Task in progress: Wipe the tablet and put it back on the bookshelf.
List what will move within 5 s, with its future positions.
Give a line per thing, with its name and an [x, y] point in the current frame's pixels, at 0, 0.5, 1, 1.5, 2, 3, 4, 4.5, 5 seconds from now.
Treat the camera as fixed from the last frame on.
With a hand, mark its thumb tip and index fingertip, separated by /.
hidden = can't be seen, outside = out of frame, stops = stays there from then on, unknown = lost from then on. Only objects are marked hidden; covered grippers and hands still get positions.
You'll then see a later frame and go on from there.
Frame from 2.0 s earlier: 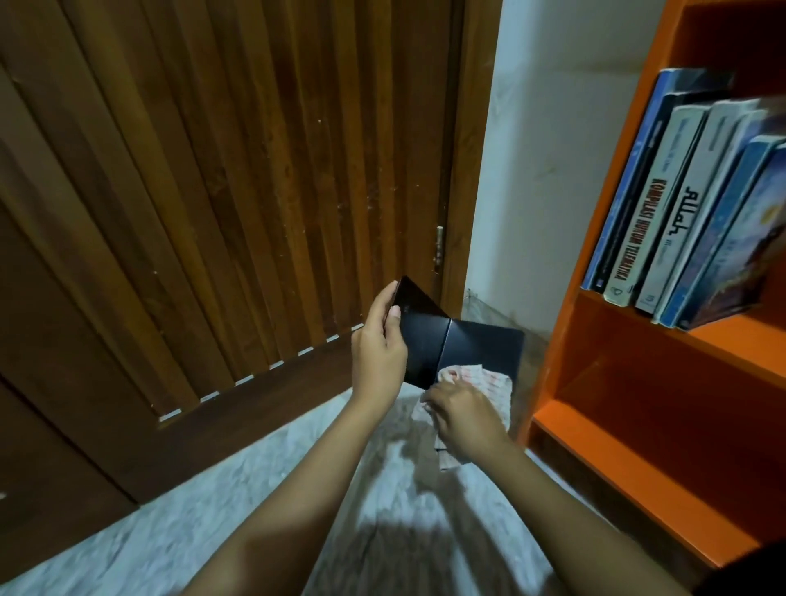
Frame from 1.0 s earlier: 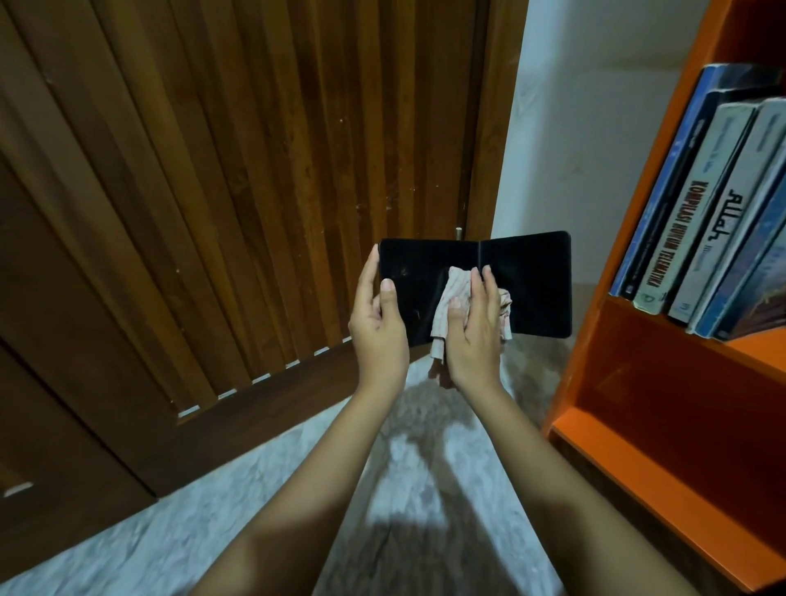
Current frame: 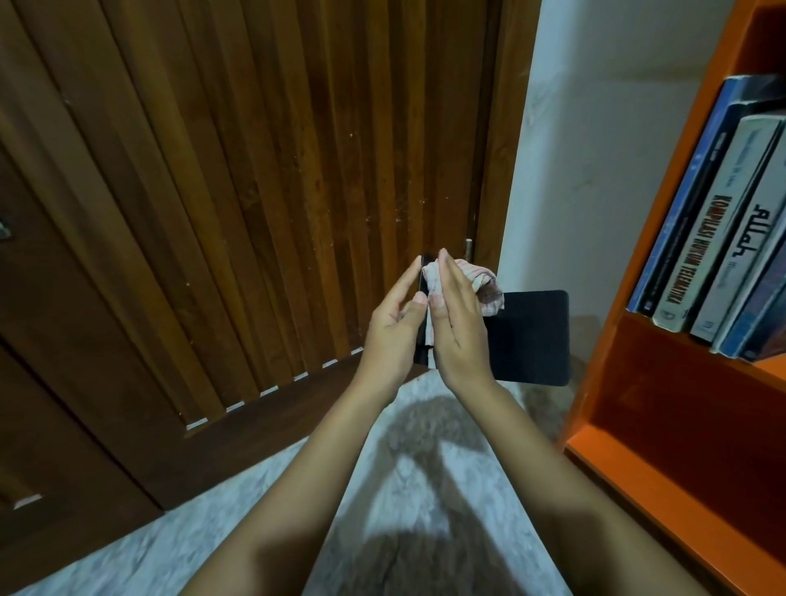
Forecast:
black L-shaped metal bookend (tablet): [501, 332] [503, 330] [482, 312] [464, 328] [438, 323] [452, 299] [433, 291] [437, 369] [436, 364]
white and pink checked rag: [467, 292] [450, 317] [461, 345] [438, 352] [471, 341] [461, 328] [466, 379] [466, 369] [472, 389]
left hand: [426, 291]/[422, 255] [410, 316]/[409, 281] [393, 309]/[386, 273] [408, 281]/[383, 264] [397, 296]/[390, 255] [409, 281]/[404, 243] [393, 271]/[381, 237] [413, 316]/[436, 307] [396, 328]/[410, 317]
right hand: [432, 289]/[441, 250] [426, 328]/[415, 291] [437, 370]/[433, 329] [451, 329]/[445, 302] [487, 294]/[479, 283] [437, 311]/[426, 276] [459, 346]/[476, 315] [468, 334]/[473, 303] [480, 357]/[484, 327]

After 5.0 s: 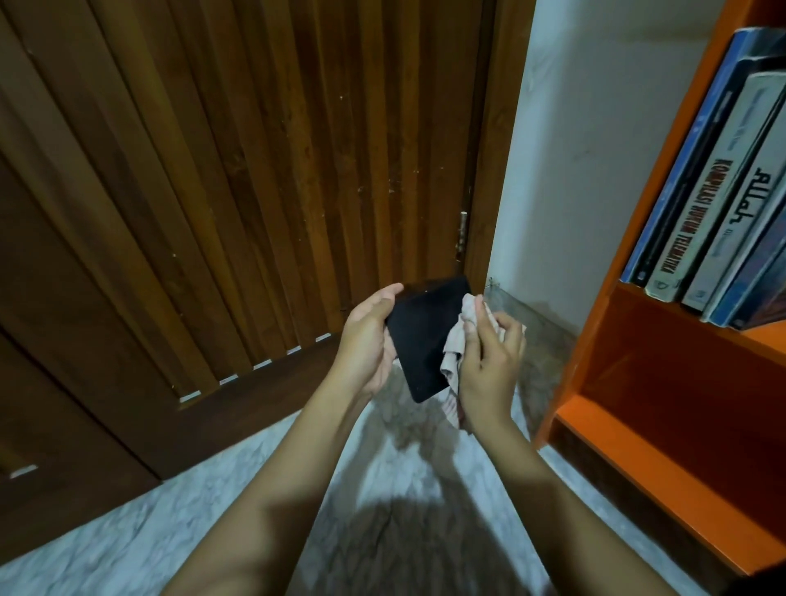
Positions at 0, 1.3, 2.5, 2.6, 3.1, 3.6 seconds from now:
black L-shaped metal bookend (tablet): [427, 334] [416, 393] outside outside outside outside
white and pink checked rag: [462, 354] [458, 506] [503, 521] stops
left hand: [387, 298]/[402, 287] [396, 370]/[404, 366] [774, 182]/outside [748, 168]/[736, 132] outside/[703, 160] outside/[709, 141]
right hand: [472, 327]/[477, 297] [482, 487]/[477, 473] outside outside outside outside

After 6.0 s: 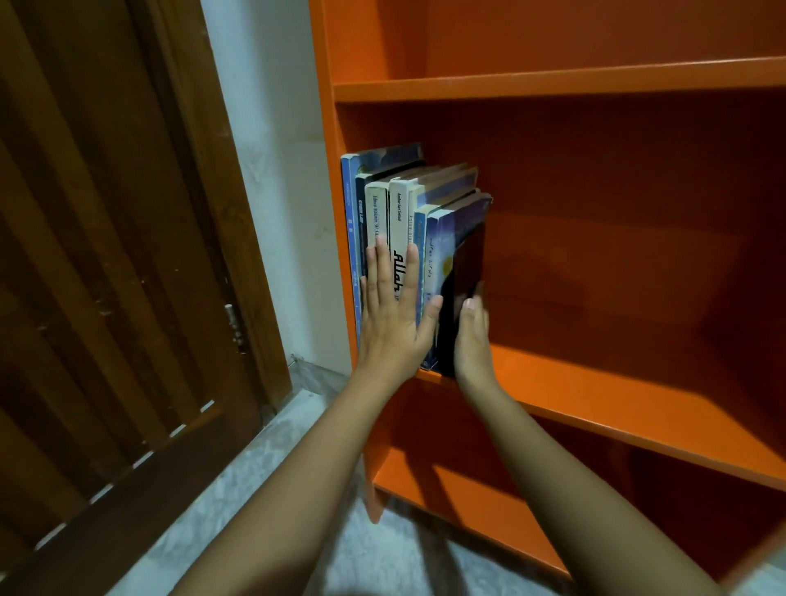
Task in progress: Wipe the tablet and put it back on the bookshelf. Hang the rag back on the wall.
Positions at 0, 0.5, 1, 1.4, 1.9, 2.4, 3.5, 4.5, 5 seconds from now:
white and pink checked rag: outside outside outside outside [237, 484] outside hidden hidden hidden

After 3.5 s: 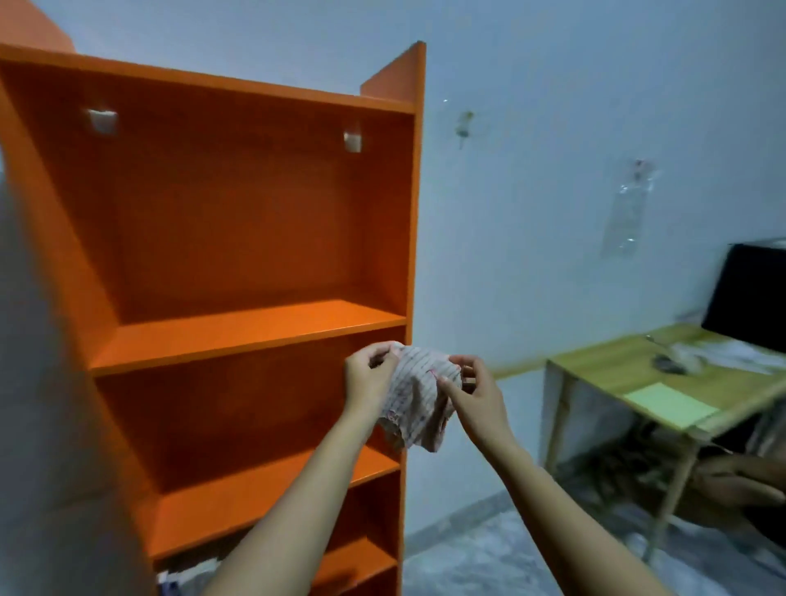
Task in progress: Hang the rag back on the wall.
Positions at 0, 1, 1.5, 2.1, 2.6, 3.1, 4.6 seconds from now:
white and pink checked rag: [418, 396] [577, 326] [527, 292] [495, 221] [470, 156] [470, 163] [469, 166]
left hand: [396, 351]/[399, 348] [571, 302]/[579, 301] [519, 265]/[527, 263] [478, 206]/[481, 202] [454, 130]/[453, 128] [467, 136]/[466, 131] [460, 157]/[460, 144]
right hand: [440, 378]/[447, 363] [605, 327]/[601, 325] [529, 279]/[526, 276] [506, 203]/[500, 203] [466, 138]/[464, 129] [465, 135]/[458, 133] [472, 147]/[465, 136]

